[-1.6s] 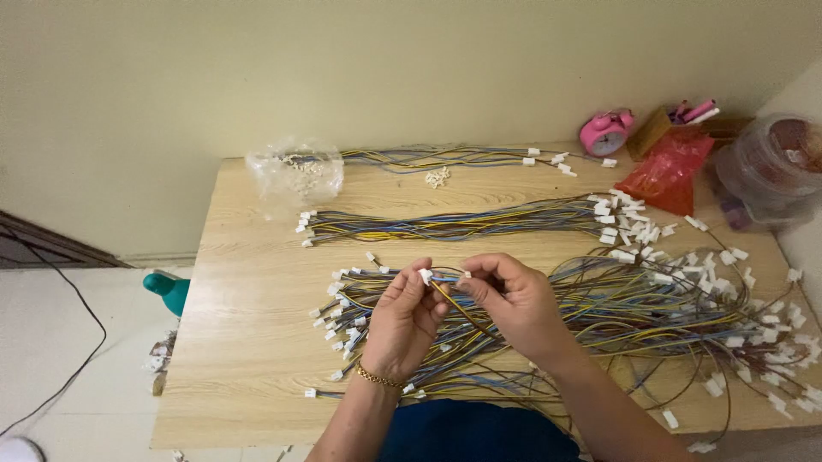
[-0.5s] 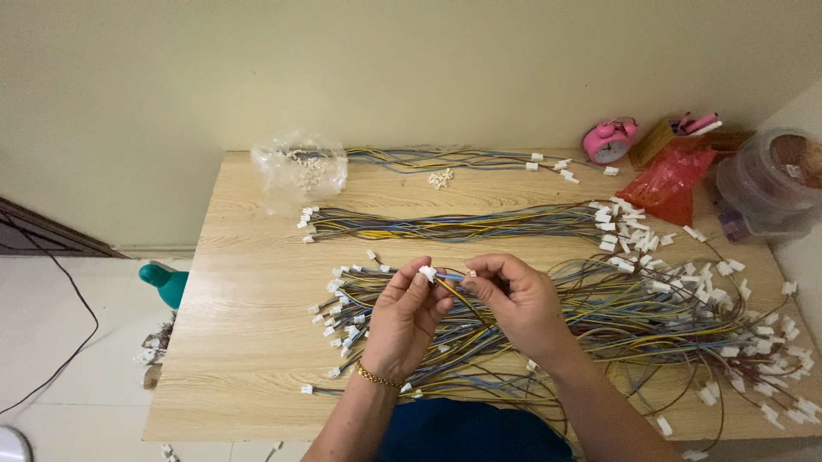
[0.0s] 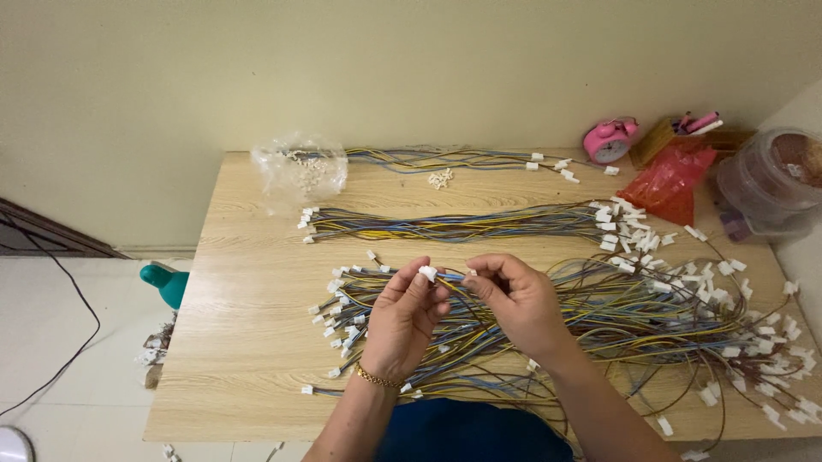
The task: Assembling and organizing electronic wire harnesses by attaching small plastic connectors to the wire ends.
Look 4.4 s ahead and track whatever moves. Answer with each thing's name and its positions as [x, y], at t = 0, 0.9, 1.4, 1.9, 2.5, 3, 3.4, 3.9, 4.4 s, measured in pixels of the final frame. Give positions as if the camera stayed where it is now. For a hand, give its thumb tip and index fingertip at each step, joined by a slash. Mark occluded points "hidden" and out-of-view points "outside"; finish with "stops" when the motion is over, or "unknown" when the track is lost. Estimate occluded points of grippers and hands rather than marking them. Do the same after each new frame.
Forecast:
blue, yellow and brown wire harness: [460, 295] [429, 277] [430, 280] [430, 283] stops
small white plastic connector clip: [471, 272] [451, 288] [452, 284] [447, 293] [442, 302] [442, 304] [442, 303] [447, 300] [450, 294]
left hand: [419, 278]/[427, 261] [387, 265]/[391, 250] [384, 264]/[395, 250] [385, 265]/[398, 254] [387, 265]/[397, 255] [386, 266]/[396, 255] [384, 266]/[394, 256] [383, 266]/[394, 256] [389, 269]/[400, 255]
right hand: [471, 281]/[469, 268] [450, 297]/[445, 287] [451, 293]/[448, 281] [447, 302]/[443, 289] [441, 311]/[439, 298] [441, 312]/[437, 298] [442, 312]/[440, 299] [446, 310]/[443, 296] [451, 302]/[446, 293]

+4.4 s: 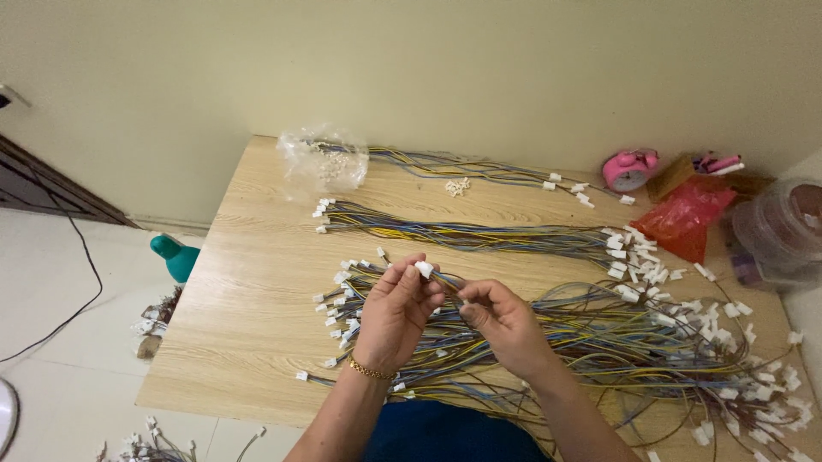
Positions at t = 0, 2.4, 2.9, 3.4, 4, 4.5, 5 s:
blue, yellow and brown wire harness: [452, 290] hidden [636, 119] [525, 230] [369, 226] [193, 65] [247, 172]
left hand: [409, 270]/[420, 258] outside/[476, 233] [598, 313]/[577, 256] [349, 292]/[351, 281] [335, 250]/[347, 241] [136, 120]/[145, 117] [234, 207]/[235, 205]

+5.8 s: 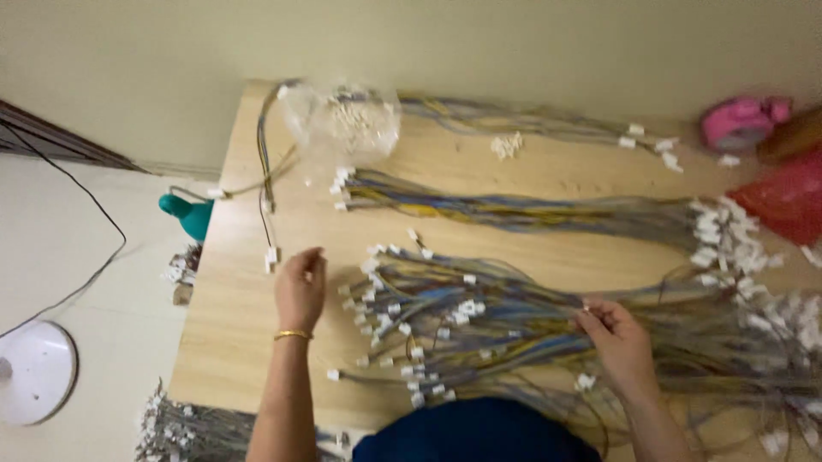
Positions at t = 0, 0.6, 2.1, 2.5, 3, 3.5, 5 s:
small white plastic connector clip: [586, 308] [584, 356] [579, 341] [569, 350] [560, 356] [562, 355] [702, 370]
left hand: [322, 260]/[319, 252] [422, 259]/[424, 250] [443, 279]/[447, 269] [400, 330]/[395, 325] [403, 335]/[404, 323] [427, 328]/[423, 312] [482, 275]/[484, 271]
right hand: [586, 312]/[582, 305] [585, 362]/[582, 349] [575, 351]/[572, 340] [568, 358]/[564, 347] [559, 363]/[555, 352] [560, 363]/[557, 352] [694, 375]/[697, 365]

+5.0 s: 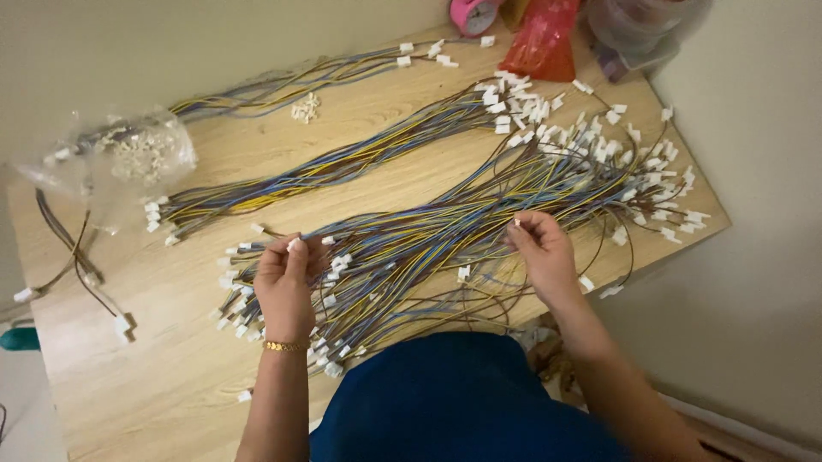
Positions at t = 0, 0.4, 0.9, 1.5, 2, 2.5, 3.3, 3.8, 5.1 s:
blue, yellow and brown wire harness: hidden hidden [421, 260] [465, 229] [434, 240] [474, 200] [453, 211] [419, 229] [402, 255]
small white plastic connector clip: [518, 222] [473, 247] [453, 262] [485, 220] [678, 106] outside [542, 145] [372, 239] [357, 274]
left hand: [298, 245]/[300, 239] [301, 270]/[304, 270] [329, 282]/[326, 275] [353, 289]/[356, 281] [189, 330]/[199, 339] [184, 329]/[273, 324] [289, 263]/[294, 255] [302, 260]/[309, 247] [309, 264]/[311, 253]
right hand: [514, 230]/[514, 221] [472, 252]/[472, 246] [452, 269]/[452, 264] [493, 219]/[481, 215] [690, 108]/[671, 109] outside [606, 137]/[608, 136] [379, 245]/[371, 232] [356, 291]/[352, 277]

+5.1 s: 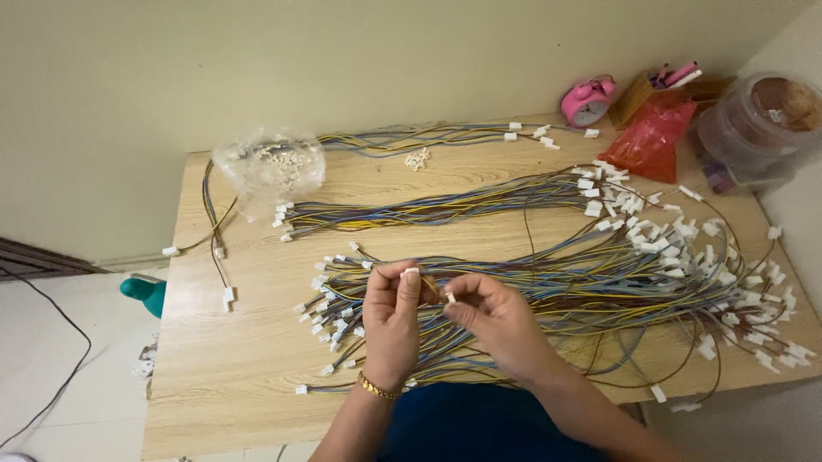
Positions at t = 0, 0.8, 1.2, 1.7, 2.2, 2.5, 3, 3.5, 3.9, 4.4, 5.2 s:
blue, yellow and brown wire harness: [495, 293] [495, 256] [493, 261] [493, 262] [481, 261] [484, 263] [465, 254] [485, 267] [455, 256] [449, 279] [442, 275]
small white plastic connector clip: [451, 298] [441, 286] [438, 290] [436, 295] [427, 292] [427, 294] hidden hidden hidden hidden hidden
left hand: [413, 277]/[415, 269] [427, 291]/[431, 279] [426, 293]/[428, 283] [431, 305]/[429, 295] [417, 299]/[422, 284] [420, 300]/[422, 289] [396, 286]/[399, 277] [321, 287]/[325, 279] [366, 297]/[370, 289] [361, 309]/[363, 304] [362, 306]/[363, 300]
right hand: [447, 312]/[445, 299] [445, 290]/[442, 276] [451, 290]/[441, 285] [447, 298]/[438, 289] [439, 297]/[429, 293] [438, 298]/[429, 292] [435, 289]/[429, 286] [585, 243]/[593, 219] [456, 187]/[456, 182] [418, 186]/[419, 180] [417, 187]/[424, 184]

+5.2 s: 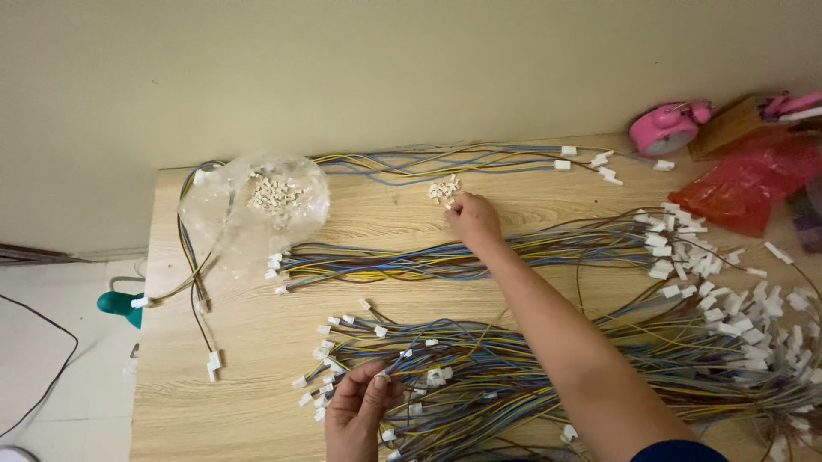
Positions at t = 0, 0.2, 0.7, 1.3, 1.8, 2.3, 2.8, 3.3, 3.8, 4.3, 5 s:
blue, yellow and brown wire harness: [478, 344] [481, 343] [472, 316] [511, 361] [520, 388] [520, 385] [513, 385] [516, 368] [523, 375] [498, 414] [495, 322]
small white plastic connector clip: [450, 205] [461, 207] [487, 218] [435, 388] [434, 408] [435, 402] [435, 397] [442, 384] [441, 392] hidden hidden
left hand: [380, 378]/[382, 366] [386, 374]/[389, 363] [380, 347]/[387, 331] [413, 389]/[422, 371] [419, 404]/[425, 385] [417, 406]/[425, 384] [419, 396]/[425, 377] [424, 384]/[430, 365] [425, 392]/[433, 374] [399, 415]/[412, 398] [205, 322]/[214, 315]
right hand: [449, 212]/[458, 208] [462, 210]/[469, 205] [489, 224]/[488, 219] [451, 393]/[445, 377] [446, 422]/[442, 401] [450, 414]/[431, 403] [451, 404]/[431, 398] [462, 394]/[442, 388] [456, 407]/[441, 400] outside/[489, 420] [812, 302]/outside

